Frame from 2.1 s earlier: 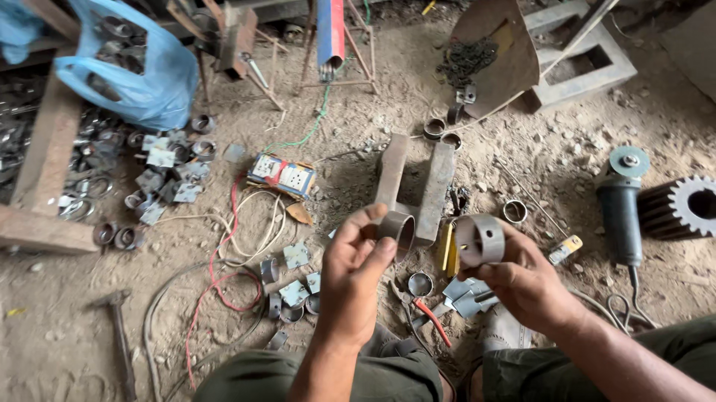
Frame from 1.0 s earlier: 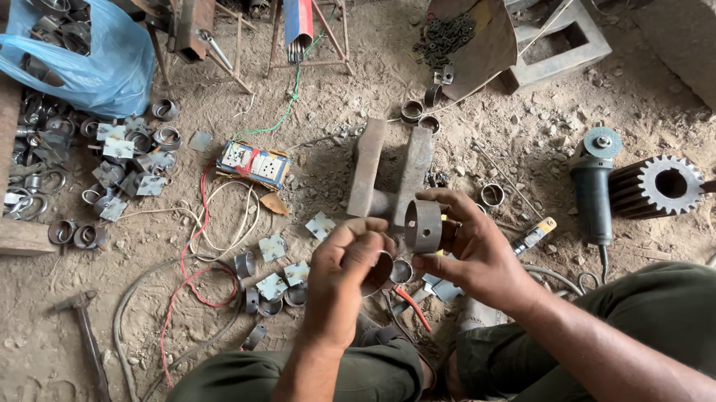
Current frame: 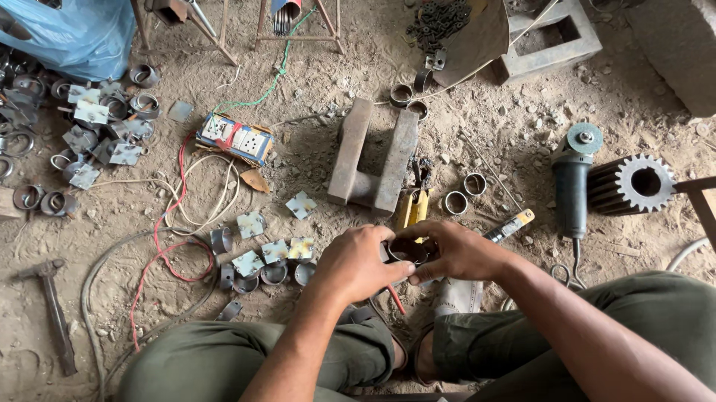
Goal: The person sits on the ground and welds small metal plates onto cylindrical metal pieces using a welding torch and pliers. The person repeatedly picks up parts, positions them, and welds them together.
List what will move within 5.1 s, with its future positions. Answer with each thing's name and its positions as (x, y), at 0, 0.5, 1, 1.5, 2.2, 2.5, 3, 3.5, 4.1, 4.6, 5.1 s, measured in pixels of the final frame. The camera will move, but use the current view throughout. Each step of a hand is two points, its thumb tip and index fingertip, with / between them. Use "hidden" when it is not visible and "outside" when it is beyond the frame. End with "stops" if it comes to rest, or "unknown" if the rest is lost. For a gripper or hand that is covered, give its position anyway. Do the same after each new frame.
short steel pipe ring: hidden hidden hidden (364, 218) (363, 230) stops
short steel pipe ring with hole: (409, 250) (401, 191) (394, 193) (394, 193) (394, 193) (394, 193) (394, 193) (394, 193) (394, 193) hidden hidden
left hand: (404, 269)/(389, 247) (348, 174)/(343, 170) (336, 166)/(343, 158) (335, 178)/(353, 163) (347, 179)/(314, 148) (353, 186)/(333, 165) stops
right hand: (412, 286)/(399, 240) (405, 211)/(405, 175) (392, 216)/(405, 149) (371, 246)/(366, 188) (416, 246)/(412, 242) (441, 251)/(443, 257) (425, 278)/(414, 264) (423, 277)/(419, 266) (419, 187)/(421, 192) (417, 182)/(420, 185) (403, 213)/(414, 173)

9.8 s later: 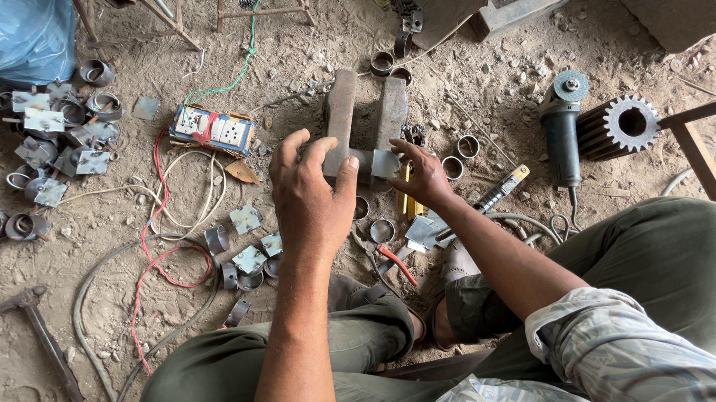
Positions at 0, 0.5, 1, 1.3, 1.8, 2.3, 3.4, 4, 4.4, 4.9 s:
red-handled pliers: (377, 249) (377, 249) (377, 249) (377, 249) (378, 262) (384, 264) (411, 128) (406, 153) (405, 164) (403, 167)
yellow and black welding electrode holder: (501, 189) (501, 189) (501, 189) (501, 189) (501, 189) (501, 189) (497, 187) (521, 183) (593, 136) (532, 189)
left hand: (352, 163)/(330, 144) (352, 162)/(330, 143) (346, 162)/(325, 143) (345, 161)/(324, 143) (344, 164)/(323, 145) (344, 170)/(331, 177) (374, 172)/(360, 193) (374, 178)/(356, 198) (376, 187)/(365, 207) (376, 190)/(366, 204)
right hand: (390, 183)/(392, 139) (387, 188)/(397, 134) (428, 181)/(429, 188) (378, 285)/(382, 244) (377, 262)/(381, 262) (372, 259)/(372, 244) (490, 181)/(525, 186) (532, 168)/(521, 174) (594, 154)/(584, 135) (513, 216)/(522, 179)

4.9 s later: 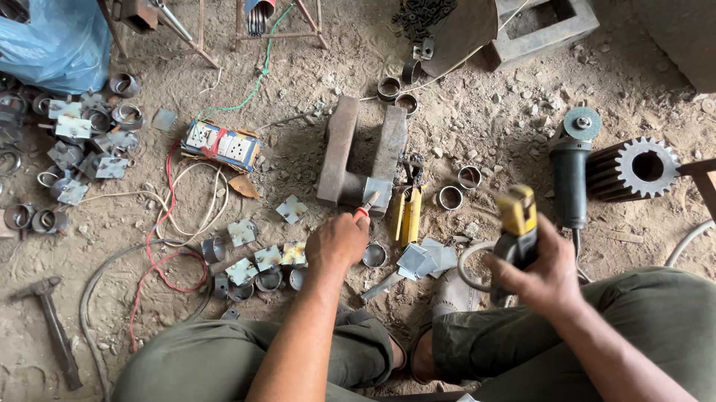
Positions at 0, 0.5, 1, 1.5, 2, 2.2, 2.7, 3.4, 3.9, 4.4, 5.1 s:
yellow and black welding electrode holder: (517, 234) (507, 242) (504, 243) (504, 245) (505, 244) (508, 243) (508, 246) (506, 246) (508, 244) (506, 244) (517, 242)
right hand: (492, 261)/(506, 223) (480, 270)/(493, 228) (478, 271)/(493, 234) (479, 274)/(494, 241) (478, 272)/(493, 241) (480, 271)/(495, 235) (482, 273)/(497, 238) (480, 275)/(493, 233) (480, 274)/(496, 242) (479, 274)/(495, 241) (484, 271)/(501, 235)

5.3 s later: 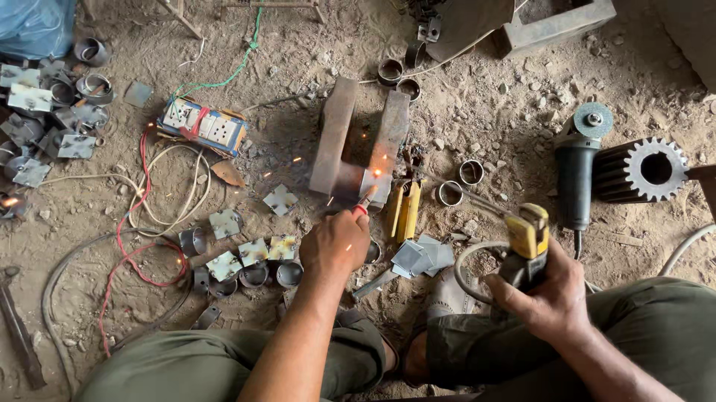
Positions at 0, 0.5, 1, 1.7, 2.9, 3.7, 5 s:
yellow and black welding electrode holder: (526, 250) (512, 253) (525, 248) (534, 258) (522, 290) stops
right hand: (494, 280)/(509, 238) (483, 286)/(500, 245) (491, 277)/(509, 227) (498, 289)/(513, 256) (492, 318)/(507, 271) (490, 319)/(508, 268) (492, 317)/(512, 272)

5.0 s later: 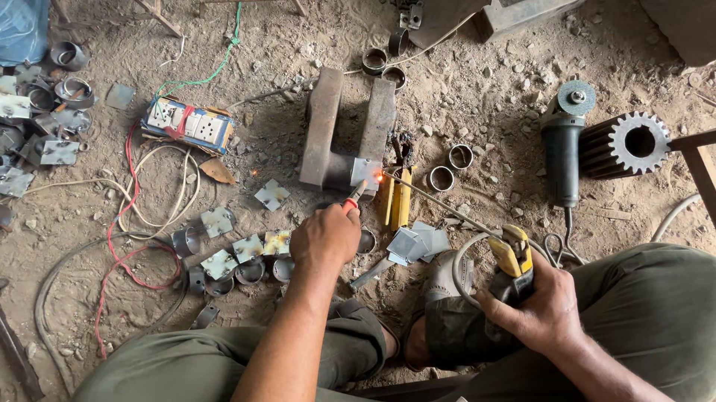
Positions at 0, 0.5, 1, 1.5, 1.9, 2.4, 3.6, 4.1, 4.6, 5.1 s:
yellow and black welding electrode holder: (512, 268) (509, 268) (522, 264) (520, 260) (492, 261) (485, 250) stops
right hand: (482, 296)/(500, 251) (483, 296)/(499, 248) (488, 290)/(503, 249) (488, 287)/(505, 249) (468, 288)/(484, 225) (458, 274)/(479, 233) (462, 278)/(477, 222) (463, 279)/(477, 218) stops

